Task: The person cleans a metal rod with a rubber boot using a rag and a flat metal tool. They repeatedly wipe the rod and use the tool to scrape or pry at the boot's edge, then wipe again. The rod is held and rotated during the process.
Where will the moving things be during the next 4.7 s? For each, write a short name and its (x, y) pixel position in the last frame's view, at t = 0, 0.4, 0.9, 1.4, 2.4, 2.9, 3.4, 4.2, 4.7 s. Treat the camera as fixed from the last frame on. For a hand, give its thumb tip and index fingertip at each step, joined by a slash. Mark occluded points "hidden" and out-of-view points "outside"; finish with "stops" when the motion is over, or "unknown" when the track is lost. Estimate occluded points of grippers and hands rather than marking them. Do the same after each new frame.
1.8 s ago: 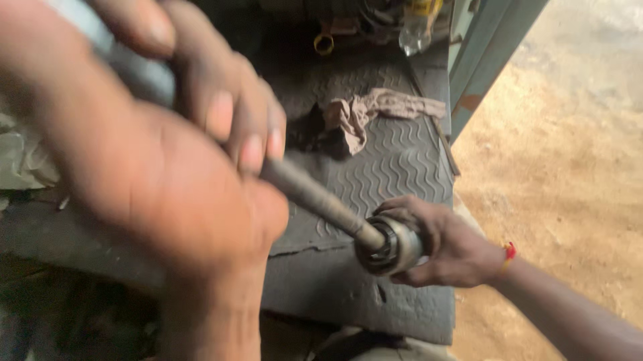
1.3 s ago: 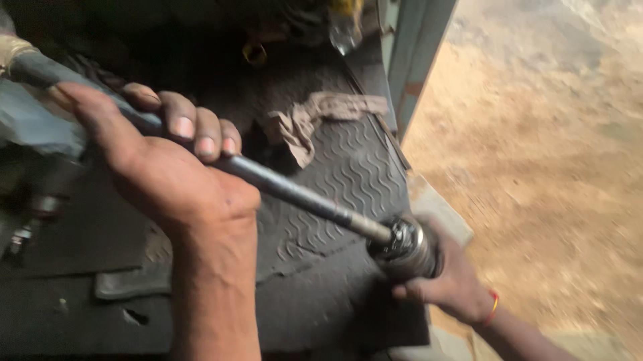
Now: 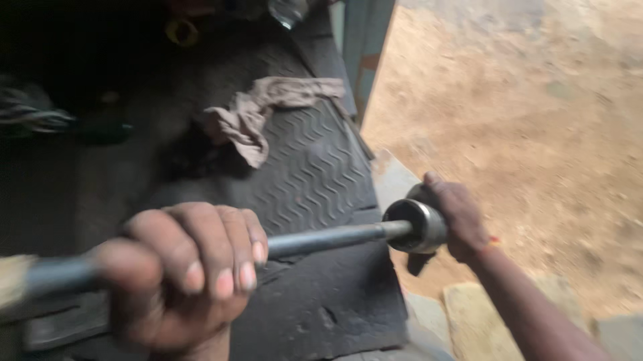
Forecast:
metal axle rod with joint and rubber boot: (271, 248) (120, 289) (52, 251) (59, 240) (177, 238) (63, 199) (21, 228) (87, 205) (31, 209)
dark greasy rag: (424, 216) (289, 217) (354, 207) (361, 219) (304, 233) (283, 228) (269, 229) (303, 232) (356, 206)
left hand: (112, 257)/(185, 288) outside unknown
right hand: (431, 173)/(408, 202) (295, 230)/(304, 190) (391, 163)/(370, 173) (377, 192)/(358, 201) (300, 231)/(283, 200) (258, 202)/(241, 178) (272, 254)/(249, 238) (306, 207)/(283, 199) (387, 172)/(364, 177)

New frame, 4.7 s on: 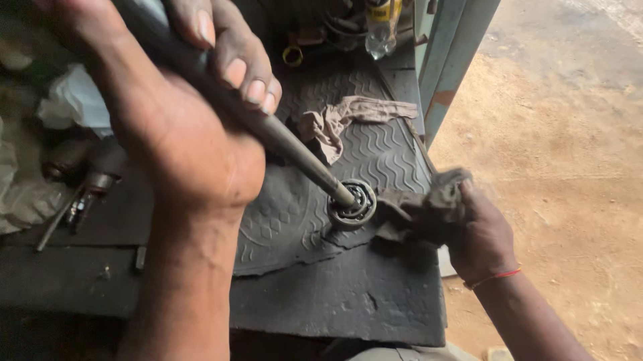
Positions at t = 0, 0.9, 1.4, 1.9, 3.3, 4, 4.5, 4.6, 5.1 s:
metal axle rod with joint and rubber boot: (266, 128) (269, 145) (278, 135) (261, 129) (251, 151) (432, 217) (415, 276) (420, 268) (415, 243)
dark greasy rag: (427, 211) (375, 206) (335, 211) (327, 223) (362, 269) (558, 285) (489, 315) (489, 308) (502, 313)
left hand: (31, 49)/(203, 78) (99, 12)/(204, 80) outside/(229, 60) (110, 3)/(209, 50) (94, 104)/(173, 116) (586, 198)/(547, 194) (357, 319)/(345, 243) (290, 308)/(269, 222) (282, 237)/(285, 183)
right hand: (465, 186)/(441, 186) (358, 183)/(352, 181) (323, 218)/(326, 176) (338, 225)/(338, 186) (350, 293)/(339, 234) (517, 243)/(515, 225) (500, 268)/(502, 259) (489, 272)/(493, 264) (478, 293)/(490, 287)

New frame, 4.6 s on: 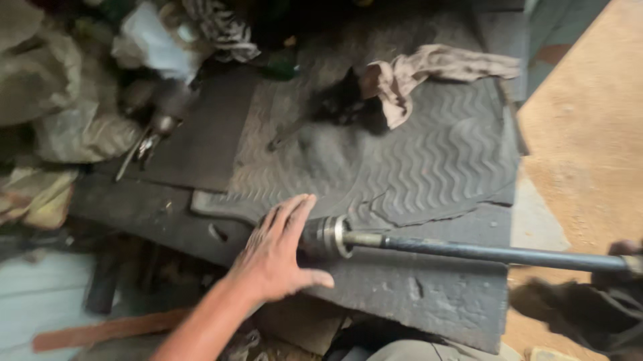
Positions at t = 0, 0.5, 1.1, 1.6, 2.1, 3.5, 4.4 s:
metal axle rod with joint and rubber boot: (492, 255) (489, 225) (450, 244) (449, 243) (449, 242) (439, 237) (436, 234)
dark greasy rag: (583, 309) (603, 320) (548, 325) hidden hidden (339, 177) (380, 191)
left hand: (335, 281)/(316, 192) (332, 206)/(336, 148) (327, 198)/(341, 151) (323, 209)/(339, 166) (329, 201)/(333, 155) (332, 194)/(330, 149) (324, 196)/(328, 149)
right hand: (592, 267)/(599, 257) (570, 290)/(590, 285) (538, 295)/(570, 303) (545, 277)/(562, 270) (560, 274)/(568, 258) (328, 170)/(334, 162) (386, 176)/(375, 167)

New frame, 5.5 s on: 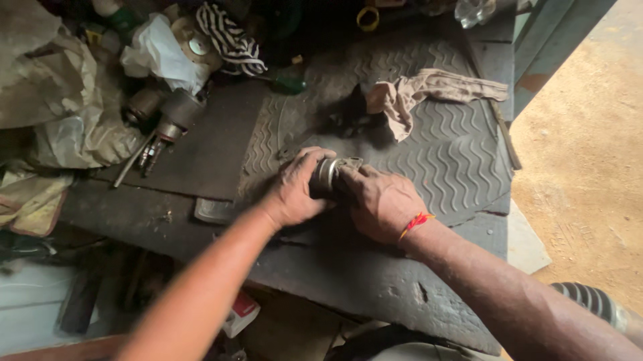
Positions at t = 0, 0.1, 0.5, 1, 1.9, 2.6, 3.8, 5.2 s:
metal axle rod with joint and rubber boot: (452, 241) (451, 238) (460, 243) (465, 243) (442, 225) (454, 227) (457, 226) (448, 226)
dark greasy rag: (350, 178) (349, 173) (352, 182) (348, 193) (417, 221) (406, 211) (386, 170) (371, 176)
left hand: (331, 200)/(332, 151) (319, 199)/(332, 152) (327, 205)/(341, 172) (330, 215)/(334, 165) (330, 224)/(327, 175) (331, 222)/(325, 175) (326, 223)/(324, 175) (334, 218)/(332, 176)
right hand: (355, 198)/(345, 177) (357, 200)/(343, 176) (360, 215)/(345, 188) (347, 212)/(340, 187) (419, 243)/(411, 197) (347, 223)/(329, 201) (402, 145)/(400, 133) (346, 214)/(342, 203)

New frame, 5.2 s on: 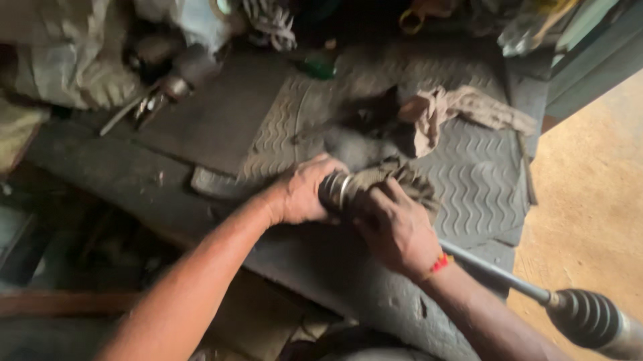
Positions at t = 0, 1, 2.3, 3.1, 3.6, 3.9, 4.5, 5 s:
metal axle rod with joint and rubber boot: (457, 253) (469, 259) (457, 233) (454, 238) (443, 253) (445, 257) (448, 257) (447, 248)
dark greasy rag: (394, 186) (422, 199) (445, 200) (444, 202) (456, 218) (423, 190) (425, 196) (421, 190)
left hand: (337, 217)/(346, 174) (332, 211)/(342, 170) (330, 177)/(358, 120) (335, 182)/(352, 139) (335, 189)/(351, 147) stops
right hand: (358, 219)/(356, 206) (377, 226)/(370, 214) (419, 216)/(426, 213) (417, 218)/(421, 216) (491, 198)/(477, 211) (429, 175)/(430, 160) (365, 191)/(355, 165) (366, 201)/(347, 172)

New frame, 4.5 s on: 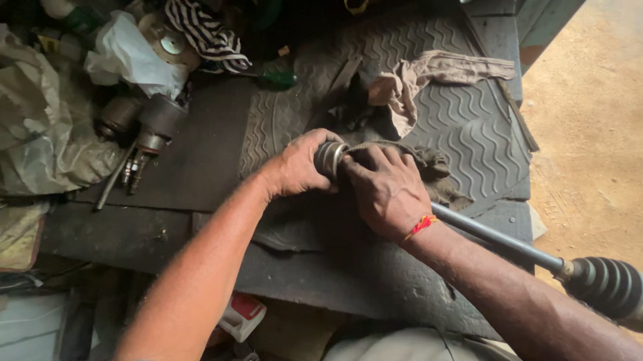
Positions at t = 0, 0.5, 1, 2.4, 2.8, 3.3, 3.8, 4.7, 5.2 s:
metal axle rod with joint and rubber boot: (462, 222) (459, 214) (463, 207) (426, 196) (436, 192) (437, 212) (439, 209) (448, 205) (459, 217)
dark greasy rag: (417, 170) (412, 166) (397, 160) (369, 151) (373, 148) (375, 165) (422, 162) (363, 169) (448, 176)
left hand: (334, 187)/(340, 146) (331, 187)/(341, 145) (331, 188)/(340, 149) (328, 182)/(335, 142) (319, 156)/(326, 131) (311, 130)/(321, 139) (308, 135)/(321, 141) (313, 133)/(319, 138) (319, 139)/(324, 142)
right hand: (358, 184)/(341, 163) (363, 193)/(337, 171) (367, 194)/(338, 177) (353, 180)/(325, 163) (355, 179)/(330, 163) (385, 198)/(367, 195) (446, 138)/(437, 133) (336, 206)/(327, 202) (498, 151)/(494, 140)

